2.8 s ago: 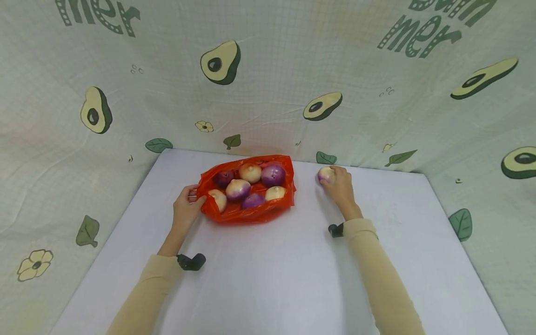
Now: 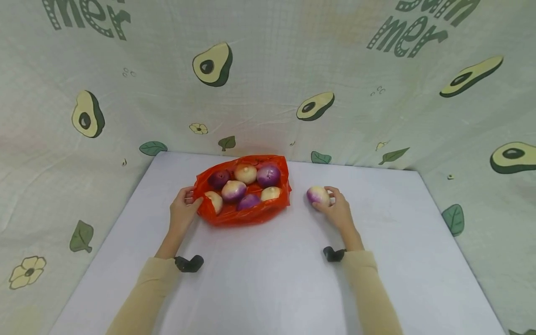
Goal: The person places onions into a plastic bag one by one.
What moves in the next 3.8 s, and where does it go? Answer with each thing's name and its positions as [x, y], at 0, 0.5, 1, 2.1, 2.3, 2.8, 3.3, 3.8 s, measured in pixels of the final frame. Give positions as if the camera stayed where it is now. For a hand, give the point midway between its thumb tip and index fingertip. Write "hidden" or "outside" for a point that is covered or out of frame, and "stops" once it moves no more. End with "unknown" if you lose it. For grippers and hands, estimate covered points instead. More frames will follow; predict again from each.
purple and white onion: [317, 195] [315, 202] [307, 194] [241, 194] [236, 198] [229, 204] [232, 199] [238, 195]
right hand: [323, 197] [320, 204] [312, 194] [241, 195] [234, 199] [226, 204] [230, 199] [236, 196]

